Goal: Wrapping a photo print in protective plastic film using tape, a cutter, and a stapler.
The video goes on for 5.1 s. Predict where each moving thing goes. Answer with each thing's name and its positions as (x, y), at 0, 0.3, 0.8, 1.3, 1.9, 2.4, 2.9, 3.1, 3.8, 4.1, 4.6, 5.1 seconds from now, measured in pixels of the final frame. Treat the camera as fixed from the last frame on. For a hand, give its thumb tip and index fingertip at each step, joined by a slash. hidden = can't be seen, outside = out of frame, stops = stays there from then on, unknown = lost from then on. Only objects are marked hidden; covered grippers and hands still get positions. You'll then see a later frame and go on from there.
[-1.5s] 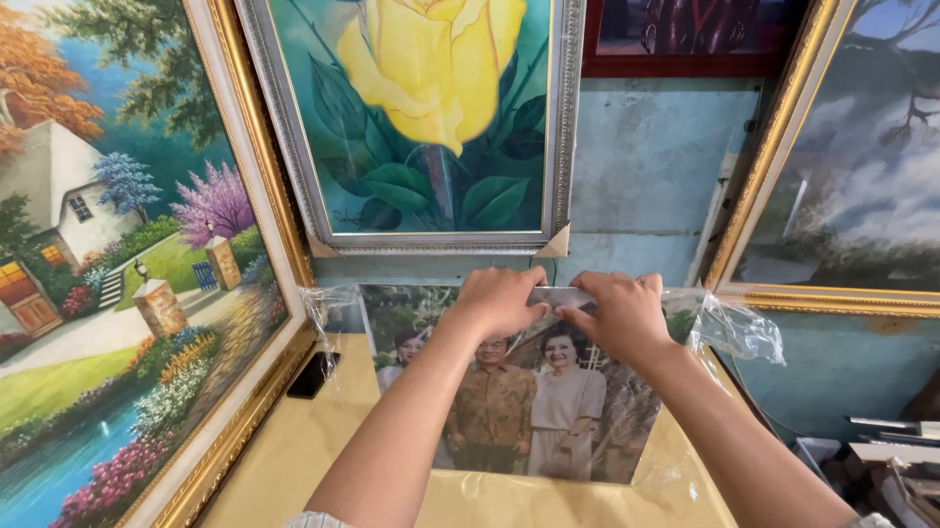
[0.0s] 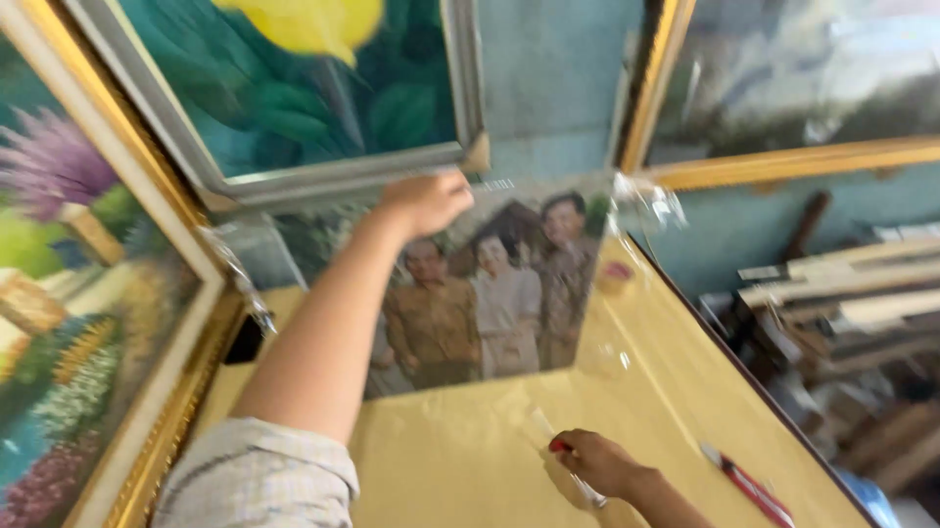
family photo print in clear plastic film: (448, 301) (455, 288) (435, 285) (427, 285) (429, 286) (427, 285) (425, 288) (426, 288) (444, 293) (456, 292) stops
screwdriver with clear and red handle: (573, 469) (582, 270) (504, 239) (490, 237) (509, 255) (535, 245) (528, 243) (525, 241) (613, 263) (576, 244) (500, 250) (492, 230)
left hand: (469, 197)/(462, 200) (468, 183)/(465, 196) (449, 174)/(439, 197) (443, 176)/(439, 196) (443, 178)/(438, 200) (443, 179)/(437, 203) (443, 180)/(434, 208) (443, 182)/(435, 210) (462, 206)/(447, 207) (465, 212)/(440, 217) (468, 199)/(455, 219) (463, 199)/(449, 221)
right hand: (561, 452)/(556, 454) (572, 260)/(555, 278) (478, 227)/(489, 215) (464, 222)/(478, 215) (480, 229)/(500, 227) (509, 223)/(522, 230) (504, 219)/(513, 229) (504, 217)/(511, 225) (579, 243)/(591, 246) (555, 251)/(558, 237) (500, 245)/(487, 216) (489, 234)/(484, 216)

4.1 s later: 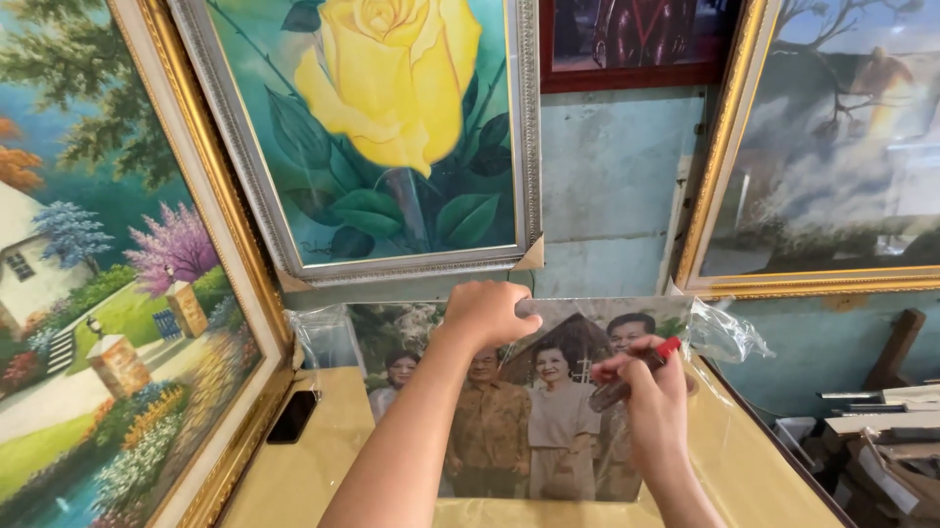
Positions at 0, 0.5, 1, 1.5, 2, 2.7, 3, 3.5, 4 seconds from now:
family photo print in clear plastic film: (520, 400) (522, 404) (523, 403) (522, 400) (522, 404) (508, 440) (524, 460) (517, 466) (518, 468)
screwdriver with clear and red handle: (651, 361) (566, 358) (557, 337) (610, 325) (632, 322) (626, 349) (640, 370) (636, 387) (627, 380)
left hand: (534, 319)/(508, 321) (539, 307)/(522, 324) (533, 306)/(515, 325) (540, 299)/(513, 322) (542, 315)/(512, 328) (537, 367)/(550, 330) (564, 373)/(562, 355) (565, 371)/(568, 365) (562, 372)/(570, 368)
right hand: (628, 367)/(631, 352) (566, 353)/(554, 323) (554, 340)/(549, 322) (580, 324)/(583, 313) (599, 318)/(608, 329) (601, 349)/(609, 326) (596, 360)/(611, 354) (603, 376)/(611, 367) (599, 375)/(617, 379)

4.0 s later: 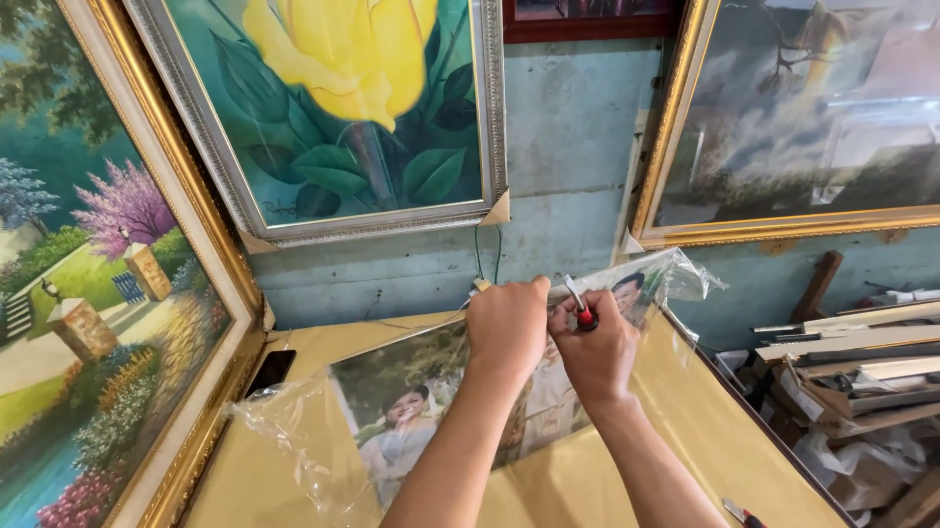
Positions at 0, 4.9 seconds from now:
screwdriver with clear and red handle: (586, 315) (623, 507)
right hand: (563, 313)/(577, 315) outside

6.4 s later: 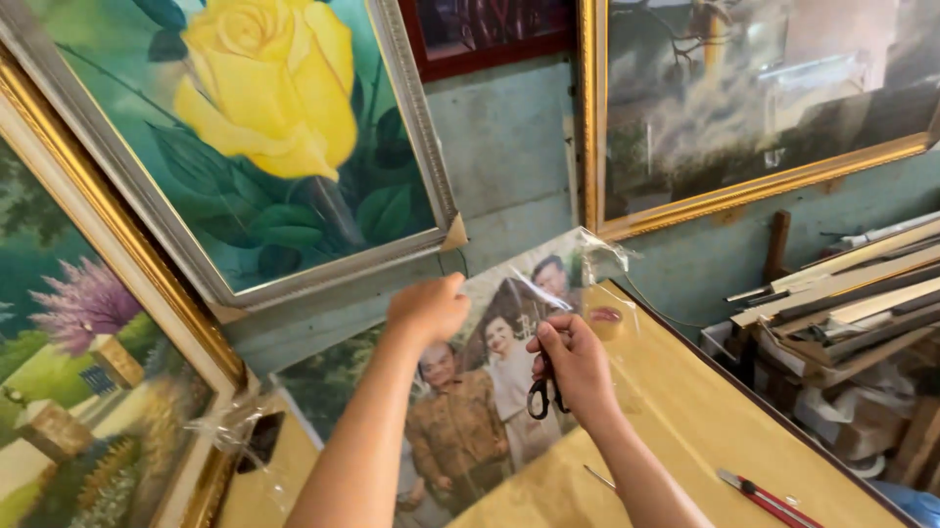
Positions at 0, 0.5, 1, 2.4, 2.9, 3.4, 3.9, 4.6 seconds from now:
family photo print in clear plastic film: (448, 403) (433, 392) (426, 383) (423, 386) stops
black-handled scissors: (546, 381) (485, 331) (467, 349) (479, 349) (483, 350) (473, 351) (480, 330) (487, 341)
left hand: (464, 297)/(460, 293) (450, 294)/(452, 279) (441, 290)/(445, 278) stops
right hand: (543, 327)/(543, 331) (475, 308)/(484, 312) (471, 308)/(471, 317) (479, 302)/(478, 311) (489, 303)/(476, 310) (473, 302)/(469, 309) (473, 303)/(479, 313) (483, 290)/(479, 298)

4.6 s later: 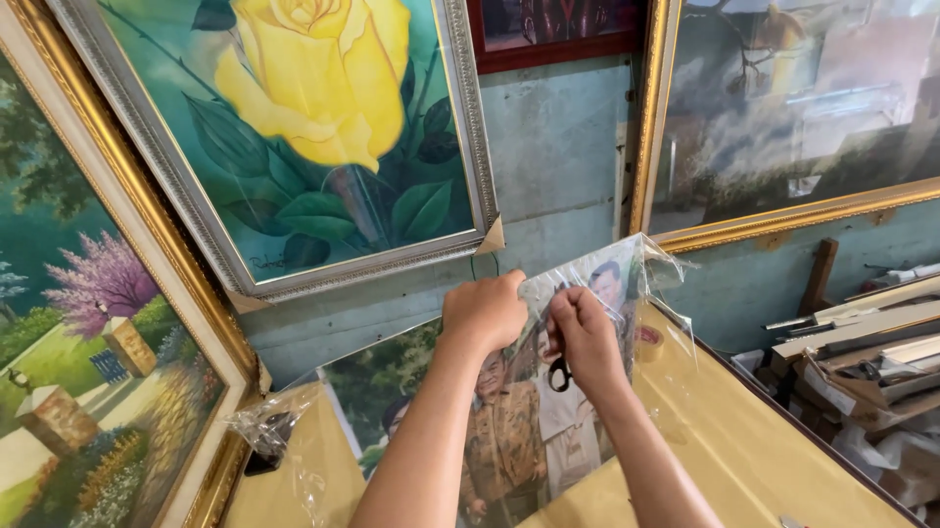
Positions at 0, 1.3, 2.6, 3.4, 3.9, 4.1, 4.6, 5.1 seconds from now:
black-handled scissors: (560, 356) (548, 374) (567, 320) (570, 331) (530, 295) (531, 295) (543, 341) (545, 348)
left hand: (514, 299)/(518, 280) (510, 293)/(516, 271) (515, 297)/(524, 276) (547, 305)/(539, 264) (538, 290)/(526, 304) (543, 293)/(524, 322) (530, 316)/(527, 295) (508, 288)/(515, 280)
right hand: (558, 298)/(552, 307) (526, 368)/(533, 362) (550, 315)/(561, 315) (587, 281)/(582, 268) (533, 301)/(559, 280) (521, 335)/(530, 322) (537, 359)/(547, 339) (538, 380)/(554, 368)

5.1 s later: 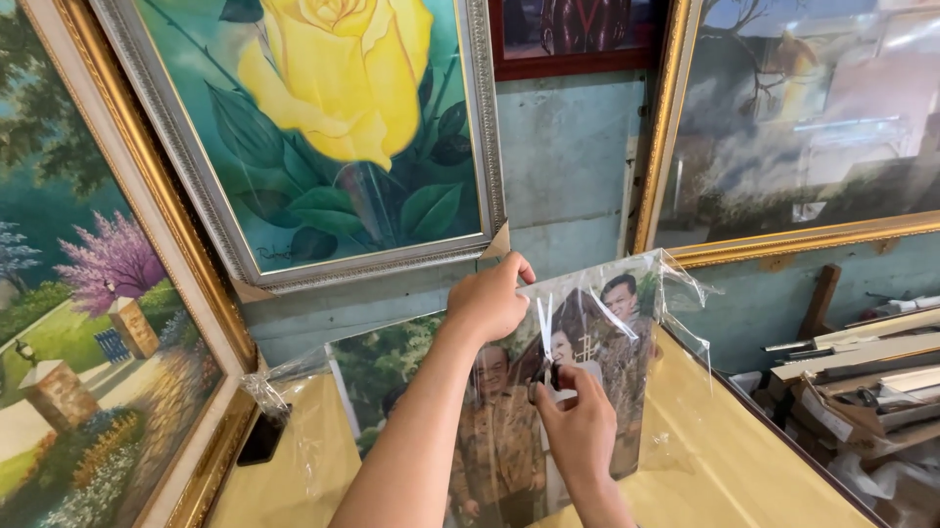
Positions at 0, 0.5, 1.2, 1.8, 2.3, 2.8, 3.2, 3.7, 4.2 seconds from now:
family photo print in clear plastic film: (499, 403) (498, 404) (500, 407) (500, 406) (500, 405) (509, 410) (526, 408) (543, 407) (536, 407)
black-handled scissors: (548, 356) (550, 359) (564, 364) (549, 365) (535, 378) (566, 426) hidden hidden hidden
left hand: (516, 294)/(523, 286) (517, 294)/(527, 291) (519, 295)/(534, 291) (535, 304)/(538, 289) (543, 304)/(535, 290) (538, 311)/(536, 285) (557, 314)/(536, 291) (547, 313)/(533, 297) (549, 323)/(532, 296)
right hand: (540, 388)/(556, 377) (541, 387)/(559, 391) (554, 392)/(560, 391) (543, 390)/(560, 397) (532, 399)/(534, 409) (562, 447)/(570, 425) (577, 518)/(574, 505) (581, 345)/(580, 332) (575, 304)/(562, 285)

